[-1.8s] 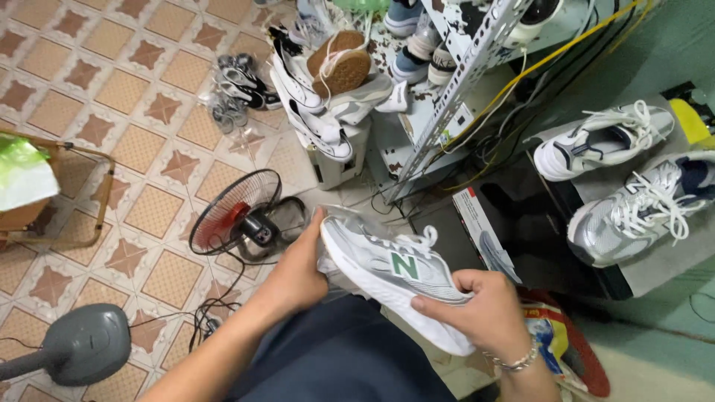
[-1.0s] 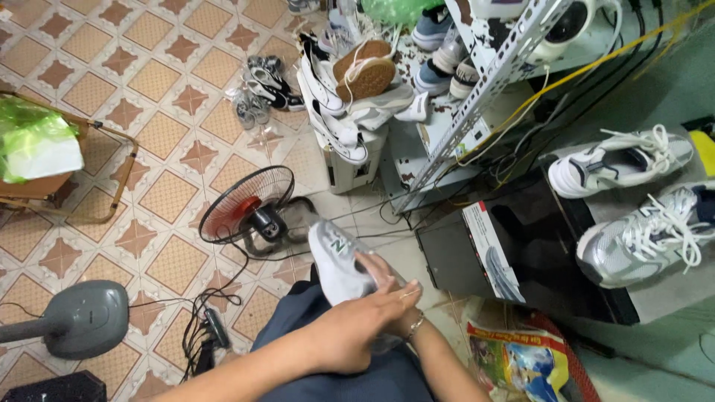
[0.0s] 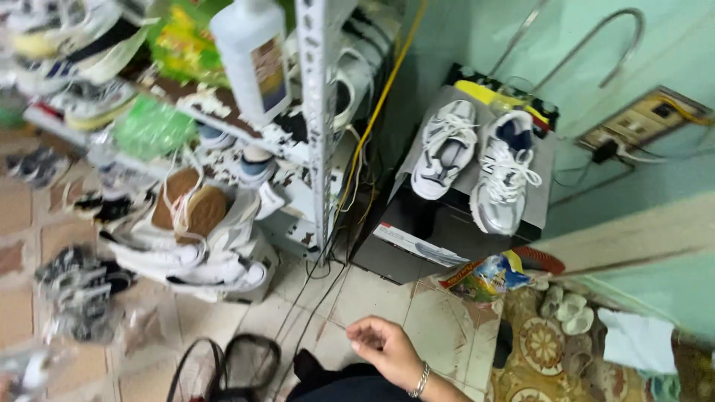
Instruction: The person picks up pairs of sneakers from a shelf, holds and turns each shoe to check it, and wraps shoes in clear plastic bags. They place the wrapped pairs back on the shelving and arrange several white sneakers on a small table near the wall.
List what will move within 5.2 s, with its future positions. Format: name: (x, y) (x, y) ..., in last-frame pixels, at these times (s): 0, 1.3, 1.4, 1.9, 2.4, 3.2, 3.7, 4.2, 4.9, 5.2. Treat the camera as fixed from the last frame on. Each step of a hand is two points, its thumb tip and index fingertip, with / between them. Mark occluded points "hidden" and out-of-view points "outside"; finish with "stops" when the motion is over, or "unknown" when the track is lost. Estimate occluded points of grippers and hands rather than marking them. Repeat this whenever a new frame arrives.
silver and navy New Balance sneaker: (244, 145) (244, 145) (244, 145) (253, 136) (196, 204) (348, 256) (441, 315) (477, 320) (433, 295) (423, 289)
right hand: (354, 345)/(350, 334) (303, 245)/(298, 228) (271, 219)/(272, 192) (258, 152)/(269, 126) (236, 258)/(242, 228) (385, 329)/(379, 309) (466, 385)/(457, 377) (477, 382)/(461, 344) (448, 348)/(448, 350) (432, 330)/(439, 326)

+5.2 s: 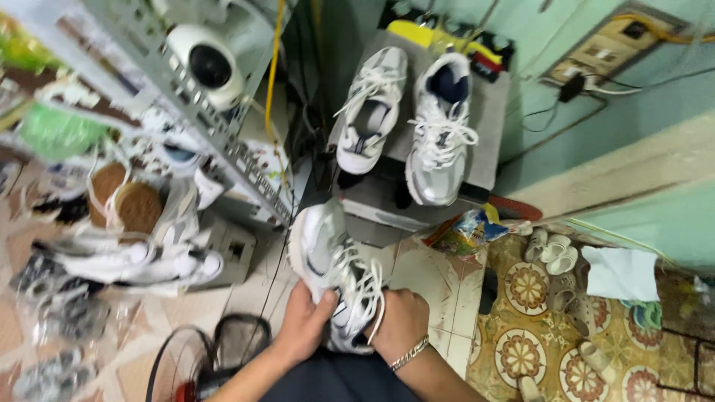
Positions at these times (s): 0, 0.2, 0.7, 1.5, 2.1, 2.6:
silver and navy New Balance sneaker: (335, 277) (334, 267) (448, 257) (491, 166) (520, 107) (518, 101)
silver and navy New Balance sneaker: (440, 128) (440, 128) (440, 128) (492, 168) (429, 120) (448, 119)
left hand: (336, 294)/(333, 266) (324, 284)/(332, 262) (418, 258)/(416, 215) (495, 168)/(509, 160) (431, 148)/(437, 138) (465, 191)/(477, 165)
right hand: (366, 311)/(374, 306) (358, 317)/(366, 313) (416, 331)/(426, 316) unknown

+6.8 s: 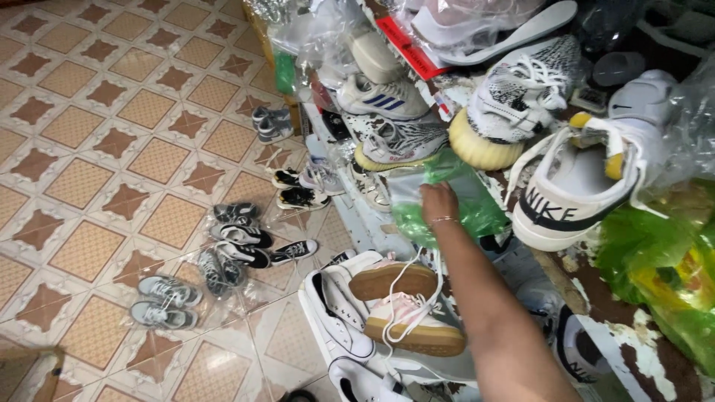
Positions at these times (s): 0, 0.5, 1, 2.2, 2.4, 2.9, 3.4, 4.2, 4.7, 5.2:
clear plastic bag: (411, 185) (438, 182) (431, 206) outside outside outside outside outside outside outside
right hand: (423, 199)/(420, 191) (459, 198)/(460, 196) (448, 223)/(452, 218) outside outside outside outside outside outside outside

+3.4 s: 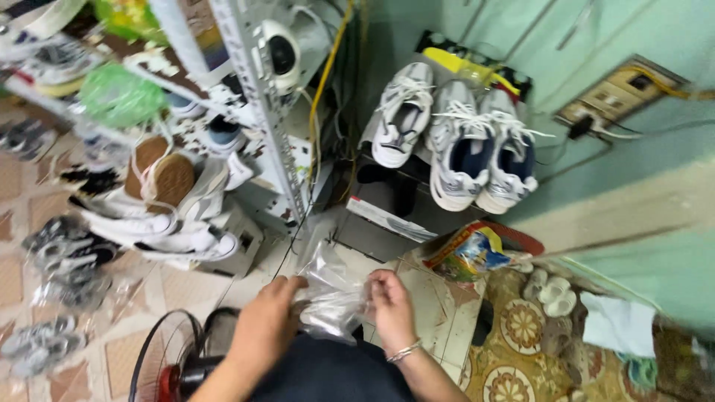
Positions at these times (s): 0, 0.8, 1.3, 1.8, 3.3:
silver and navy New Balance sneaker: (508, 151) (508, 151) (596, 159) (426, 312) (347, 321)
silver and navy New Balance sneaker: (458, 145) (458, 145) (458, 145) (458, 145) (515, 160)
clear plastic bag: (332, 288) (338, 304) (379, 295) (365, 288) (356, 321)
left hand: (298, 312)/(303, 287) (299, 297)/(313, 284) (335, 313)/(345, 272) (379, 330)/(396, 281) (313, 348)/(336, 295)
right hand: (370, 286)/(364, 281) (504, 233)/(544, 226) (576, 237)/(633, 234) (443, 334)/(454, 307) (532, 216)/(567, 201)

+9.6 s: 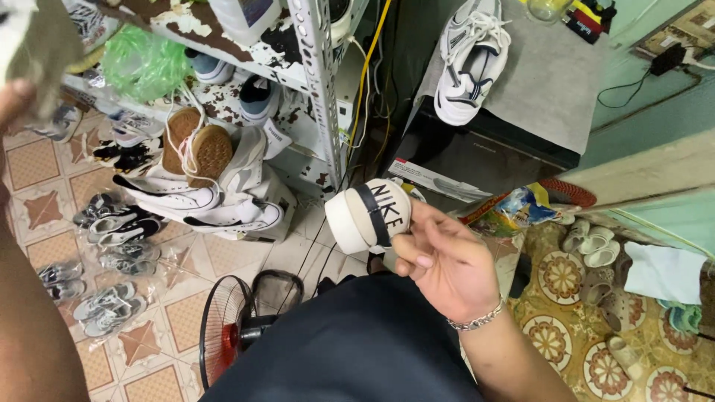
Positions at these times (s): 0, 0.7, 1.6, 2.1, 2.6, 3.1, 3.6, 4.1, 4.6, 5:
white Nike sneaker with black swoosh: (371, 216) (376, 223) (380, 245) (357, 280) (363, 290) (362, 272) (366, 273) (392, 261) (545, 226) (615, 157)
white Nike sneaker with black swoosh: (34, 50) (258, 269) (264, 278) (274, 306) (283, 302) (291, 289) (276, 301) (281, 292) (412, 213) (535, 127)
left hand: (34, 96)/(35, 91) (220, 276)/(239, 267) (255, 277)/(267, 276) (263, 267)/(278, 276) (272, 275)/(283, 280) (267, 274)/(280, 278) (281, 335)/(267, 303) (270, 382)/(246, 345) (363, 328)/(385, 315) (501, 234)/(520, 228)
right hand: (431, 221)/(392, 199) (439, 236)/(399, 208) (404, 250)/(399, 240) (376, 264)/(362, 255) (383, 276)/(370, 265) (387, 292)/(382, 264) (394, 325)/(384, 286) (438, 340)/(435, 309) (538, 335)/(586, 294) (559, 248)/(607, 246)

